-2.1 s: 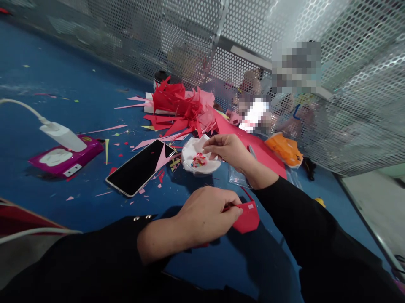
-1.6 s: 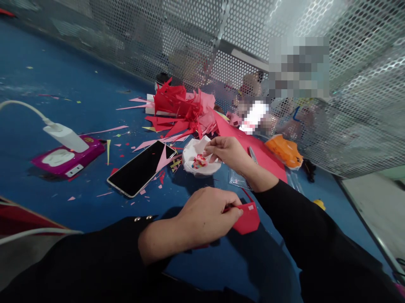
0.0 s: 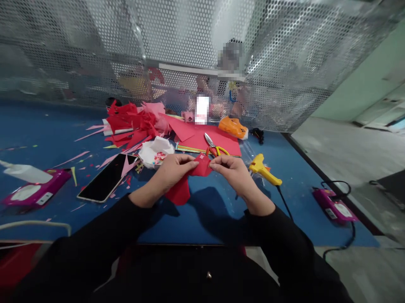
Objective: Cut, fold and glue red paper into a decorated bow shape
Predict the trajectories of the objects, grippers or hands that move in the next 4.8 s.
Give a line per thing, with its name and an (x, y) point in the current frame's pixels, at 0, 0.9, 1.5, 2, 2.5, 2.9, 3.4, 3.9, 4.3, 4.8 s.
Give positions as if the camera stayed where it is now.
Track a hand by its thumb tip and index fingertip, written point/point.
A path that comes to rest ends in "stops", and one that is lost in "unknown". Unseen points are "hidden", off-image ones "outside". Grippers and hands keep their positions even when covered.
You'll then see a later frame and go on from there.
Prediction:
red paper bow cutout: (197, 168) (195, 186) (195, 186) (195, 186) (195, 186) (195, 186) (203, 173) (204, 173) (205, 172) (202, 174)
tiny pink paper square: (210, 162) hidden hidden hidden hidden hidden (207, 171) stops
left hand: (202, 163)/(200, 166) (208, 177)/(207, 176) (207, 174)/(206, 178) (208, 175)/(207, 178) (207, 173)/(206, 176) (208, 173)/(206, 176) (206, 172)/(205, 177) (205, 173)/(206, 178) (206, 171)/(205, 176) (204, 170)/(197, 167)
right hand: (209, 165)/(209, 167) (208, 170)/(205, 172) (207, 170)/(201, 171) (208, 170)/(202, 171) (209, 170)/(201, 170) (209, 171)/(202, 170) (212, 169)/(210, 170) (209, 171)/(208, 173) (214, 168)/(213, 172) (212, 169)/(213, 173)

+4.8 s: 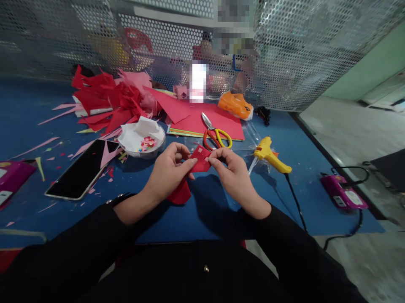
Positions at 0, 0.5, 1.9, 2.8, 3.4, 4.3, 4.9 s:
red paper bow cutout: (197, 164) (196, 167) (195, 167) (193, 169) (194, 169) (193, 171) (195, 167)
tiny pink paper square: (207, 159) (202, 160) (198, 158) (197, 161) (197, 161) (199, 159) (199, 158)
left hand: (200, 159)/(191, 156) (203, 161)/(202, 161) (202, 159)/(198, 164) (202, 155)/(197, 162) (203, 156)/(197, 164) (204, 158)/(196, 164) (202, 158)/(200, 163)
right hand: (211, 158)/(211, 162) (208, 159)/(207, 162) (209, 157)/(212, 151) (206, 162)/(207, 155) (207, 162)/(209, 153) (205, 163)/(207, 155) (208, 160)/(209, 153)

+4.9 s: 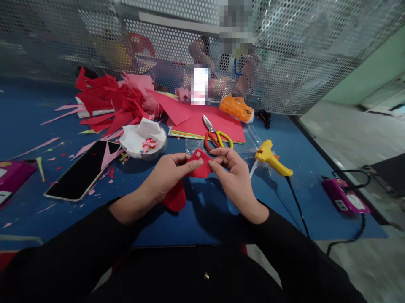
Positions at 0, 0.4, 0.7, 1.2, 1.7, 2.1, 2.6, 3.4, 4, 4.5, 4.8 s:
red paper bow cutout: (197, 169) (196, 164) (196, 164) (196, 164) (194, 159) stops
yellow hot glue gun: (270, 157) (267, 151) (267, 154) (293, 146) (230, 189) (225, 193) stops
right hand: (209, 162)/(211, 155) (262, 150)/(264, 139) (272, 163)/(271, 159) (275, 154)/(278, 152) (218, 190)/(220, 188) (215, 192)/(219, 192) (215, 190)/(220, 194) (214, 190)/(221, 194) stops

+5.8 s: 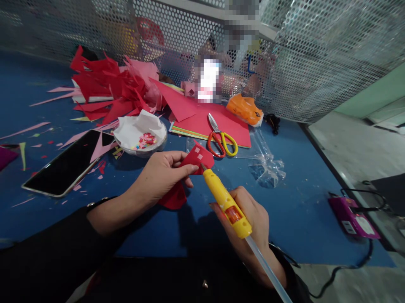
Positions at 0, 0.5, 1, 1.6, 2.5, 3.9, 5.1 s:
red paper bow cutout: (196, 161) (196, 161) (196, 161) (196, 161) (195, 162) (177, 166) (182, 183)
yellow hot glue gun: (228, 204) (228, 204) (228, 204) (228, 203) (240, 201) (272, 164) hidden
tiny pink paper square: (200, 157) (201, 157) (201, 156) (200, 156) (199, 156) (183, 159) (186, 175)
left hand: (201, 167)/(201, 168) (201, 166)/(201, 168) (201, 167)/(200, 169) (201, 166)/(200, 167) (200, 165)/(197, 166) (176, 161)/(176, 168) (178, 179)/(182, 186)
right hand: (214, 199)/(226, 208) (213, 199)/(227, 209) (213, 200)/(228, 210) (214, 199)/(227, 209) (221, 195)/(231, 201) (275, 172)/(274, 168) (147, 135)/(150, 139)

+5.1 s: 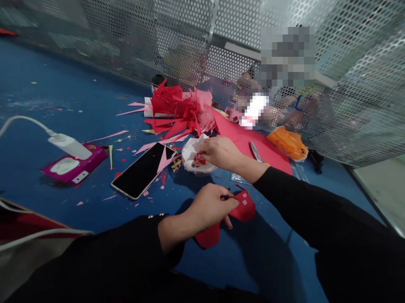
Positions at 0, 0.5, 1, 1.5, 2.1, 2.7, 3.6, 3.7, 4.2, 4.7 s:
red paper bow cutout: (240, 209) (243, 210) (244, 210) (242, 207) (244, 208) (266, 197) (262, 197) (264, 198) (259, 198) (258, 199)
tiny pink paper square: (245, 202) (247, 204) (248, 205) (246, 201) (256, 201) (273, 193) (272, 193) (272, 193) (265, 194) (266, 196)
tiny pink paper square: hidden hidden hidden (200, 142) (261, 187) (280, 198) (278, 197) (277, 197) (270, 204) (263, 207)
left hand: (237, 204)/(240, 212) (240, 205)/(239, 215) (239, 205)/(241, 214) (238, 202)/(239, 211) (249, 200)/(246, 205) (272, 192)/(261, 195) (267, 201)/(252, 192) (269, 203)/(258, 199) (264, 206)/(259, 206) (263, 207)/(258, 210)
right hand: (204, 153)/(204, 156) (201, 154)/(202, 155) (200, 153)/(202, 156) (204, 147)/(200, 149) (263, 180)/(260, 185) (284, 198)/(280, 203) (281, 196)/(277, 201) (280, 196)/(277, 201) (277, 203)/(270, 205) (271, 205)/(263, 207)

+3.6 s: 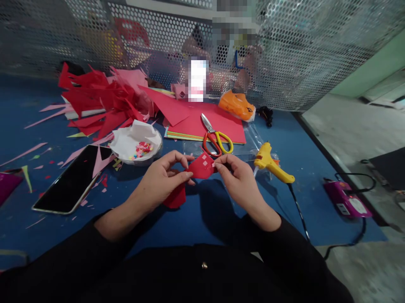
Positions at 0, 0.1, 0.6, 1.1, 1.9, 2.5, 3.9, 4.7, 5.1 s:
red paper bow cutout: (197, 170) (199, 170) (194, 172) (194, 174) (196, 170) (195, 175) (190, 176) (190, 177) (189, 181)
tiny pink paper square: (205, 163) (205, 163) (199, 167) (200, 168) (201, 166) (199, 167) (197, 171) (194, 169) (193, 173)
tiny pink paper square: (214, 165) (214, 165) (203, 175) (199, 179) (201, 177) (207, 173) (198, 179) (197, 176) hidden
left hand: (197, 173)/(186, 169) (198, 174)/(191, 173) (198, 178)/(199, 179) (197, 180)/(198, 183) (199, 177)/(199, 181) (197, 176)/(188, 170) (200, 180)/(197, 184) (199, 177)/(196, 181) (202, 178)/(200, 177)
right hand: (216, 163)/(214, 168) (215, 163)/(214, 169) (209, 171)/(204, 175) (205, 175)/(199, 179) (206, 175)/(203, 178) (210, 171)/(208, 174) (203, 178)/(203, 181) (206, 173)/(207, 167) (204, 178)/(203, 169)

